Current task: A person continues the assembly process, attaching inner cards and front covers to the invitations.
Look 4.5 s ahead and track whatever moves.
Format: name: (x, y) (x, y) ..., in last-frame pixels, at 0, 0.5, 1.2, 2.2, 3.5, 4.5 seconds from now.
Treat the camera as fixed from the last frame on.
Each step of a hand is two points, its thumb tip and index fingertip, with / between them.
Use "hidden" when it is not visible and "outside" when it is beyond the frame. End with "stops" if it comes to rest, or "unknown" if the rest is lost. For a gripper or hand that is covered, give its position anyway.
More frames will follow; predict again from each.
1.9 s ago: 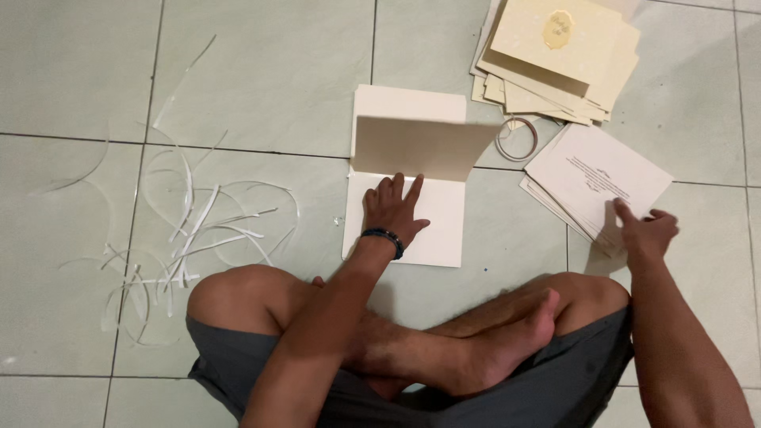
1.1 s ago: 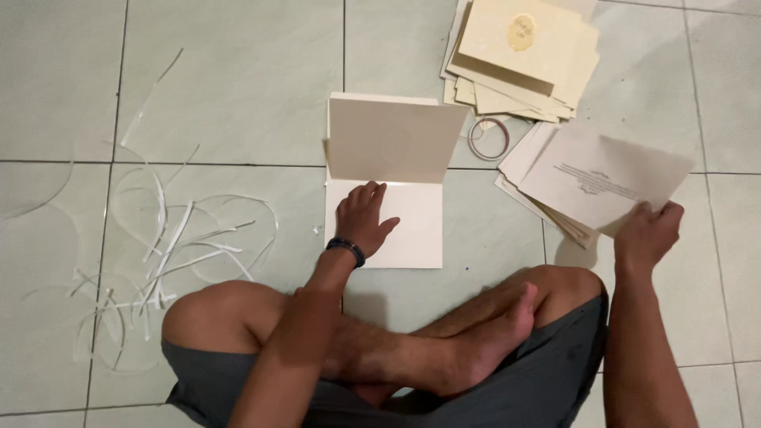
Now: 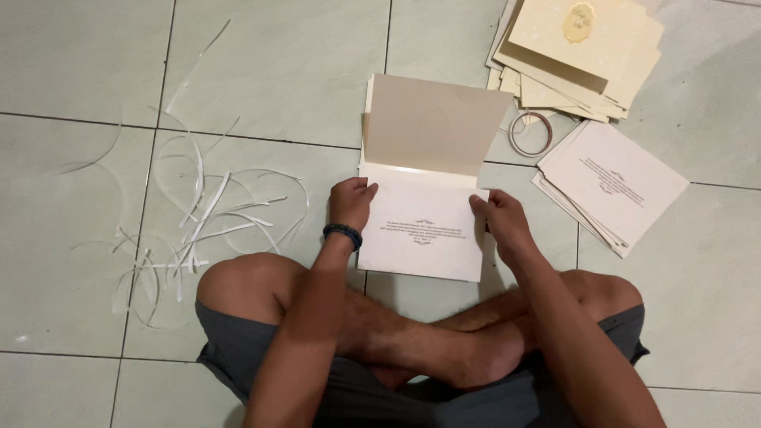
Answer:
white printed inner card: (423, 231) (417, 216) stops
left hand: (377, 188)/(370, 186) (368, 180)/(365, 178) stops
right hand: (475, 209)/(478, 209) (470, 196)/(474, 196) (469, 190)/(473, 192) stops

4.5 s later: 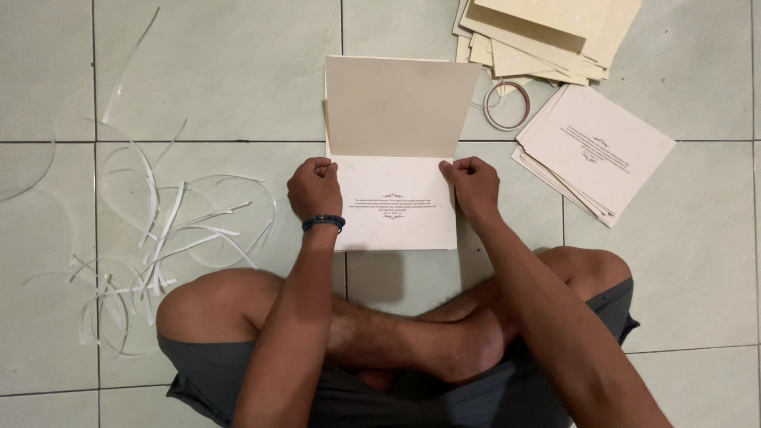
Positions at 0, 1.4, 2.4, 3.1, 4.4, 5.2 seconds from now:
cream invitation cover with gold emblem: (392, 156) (392, 156) (392, 156) (385, 151) (390, 196) (388, 192)
left hand: (333, 175)/(331, 173) (335, 177)/(330, 175) (366, 201)/(355, 176) (402, 223)/(384, 186) (393, 223)/(388, 211) (395, 271)/(390, 239)
right hand: (442, 172)/(452, 177) (446, 176)/(451, 173) (455, 204)/(444, 180) (407, 28)/(405, 54) (355, 186)/(359, 161) (413, 201)/(432, 162)

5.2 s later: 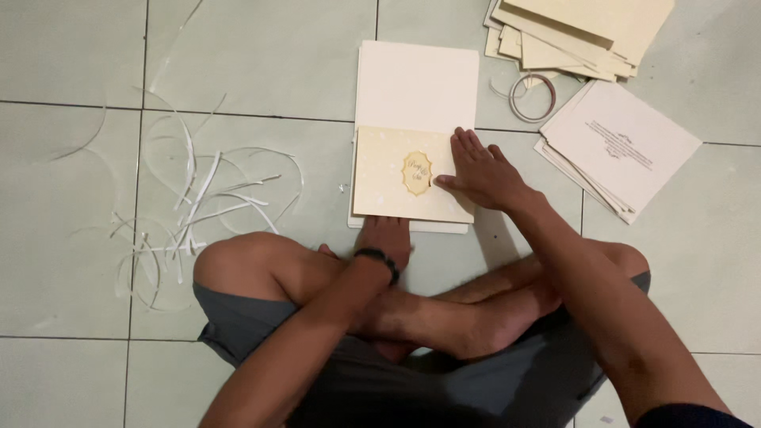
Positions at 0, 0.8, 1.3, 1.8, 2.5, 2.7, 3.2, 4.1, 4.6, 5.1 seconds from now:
cream invitation cover with gold emblem: (413, 174) (412, 178) (412, 179) (412, 178) (412, 178) (411, 179) (411, 180) (412, 177) (414, 181) (424, 206)
left hand: (413, 251)/(410, 220) (424, 206)/(411, 165) (421, 224)/(416, 177) (419, 231)/(427, 197) (420, 230)/(426, 200) (426, 228)/(425, 199) (433, 224)/(430, 186) (432, 221)/(423, 191) (422, 193)/(421, 166) (399, 161)/(397, 155)
right hand: (437, 181)/(457, 148) (431, 202)/(456, 150) (431, 203)/(455, 150) (431, 205)/(448, 149) (430, 205)/(447, 150) (429, 205)/(446, 150) (428, 173)/(429, 144) (395, 169)/(389, 138) (452, 166)/(447, 138) (457, 190)/(453, 176)

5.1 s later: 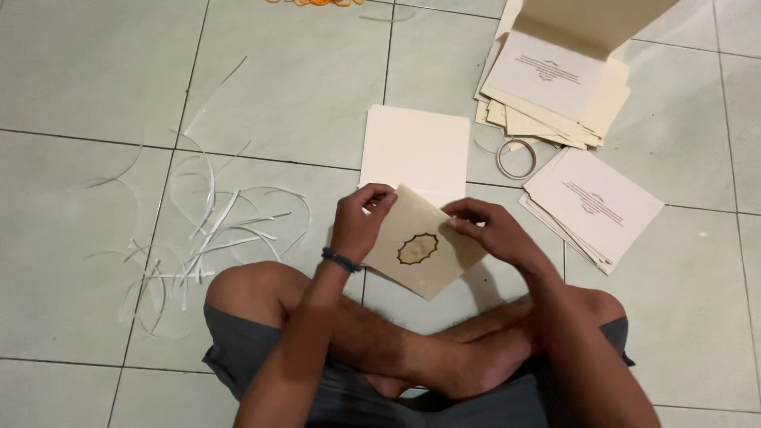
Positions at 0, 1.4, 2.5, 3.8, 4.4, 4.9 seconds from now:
cream invitation cover with gold emblem: (419, 244) (410, 271) (426, 245) (418, 207) (586, 39) (575, 57)
left hand: (398, 202)/(396, 198) (416, 222)/(416, 217) (394, 224)/(399, 219) (364, 193)/(372, 188) (350, 188)/(358, 184) (356, 222)/(355, 212)
right hand: (448, 230)/(445, 218) (450, 194)/(444, 197) (451, 220)/(456, 220) (471, 212)/(470, 203) (638, 94)/(632, 106) (455, 212)/(483, 197)

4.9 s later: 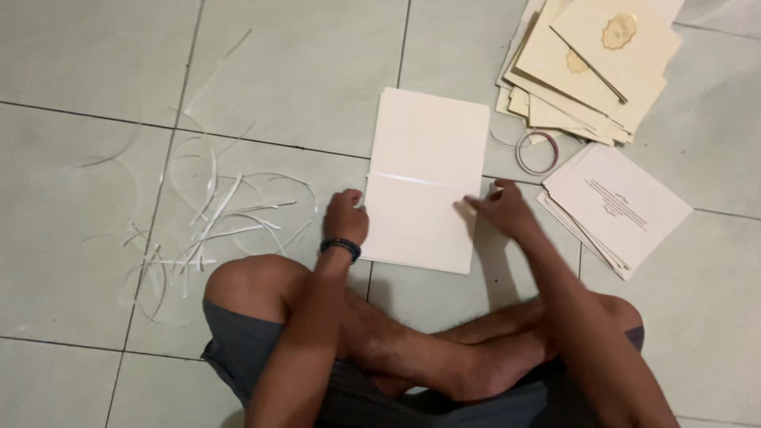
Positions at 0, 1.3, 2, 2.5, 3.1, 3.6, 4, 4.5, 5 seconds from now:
left hand: (363, 212)/(363, 201) (375, 192)/(369, 187) (370, 195)/(365, 192) (368, 197)/(365, 194) (369, 196)/(365, 195) (367, 197)/(363, 192) (368, 198)/(358, 186) (409, 225)/(412, 211) (419, 255)/(428, 226)
right hand: (468, 206)/(499, 191) (473, 207)/(482, 211) stops

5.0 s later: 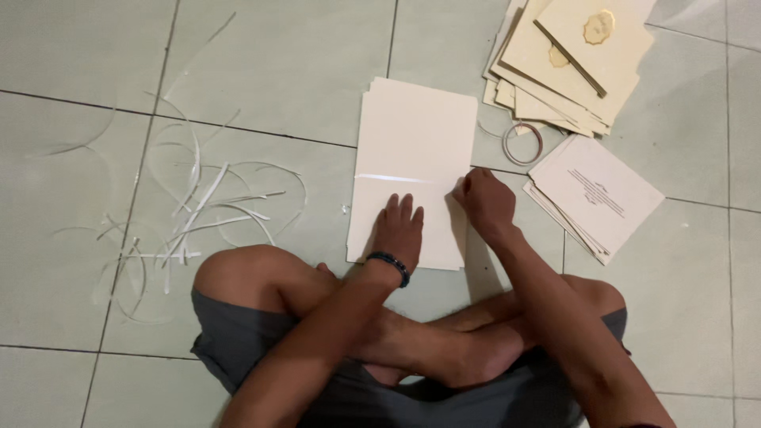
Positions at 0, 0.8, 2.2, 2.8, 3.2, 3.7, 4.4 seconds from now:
cream invitation cover with gold emblem: (411, 180) (412, 180) (416, 168) (420, 184) (415, 173) (421, 201) (425, 204)
thin white tape backing strip: (409, 181) (249, 162) hidden hidden hidden hidden hidden
left hand: (412, 246)/(420, 217) (425, 266)/(429, 222) (419, 252)/(417, 194) (426, 250)/(410, 229) (419, 256)/(415, 202) (434, 241)/(412, 224) (429, 240)/(421, 228)
right hand: (465, 194)/(472, 197) (300, 190)/(277, 165) (429, 93)/(442, 118) (430, 184)/(406, 155) (410, 165)/(403, 152) (388, 191)/(392, 170) (461, 194)/(446, 177)

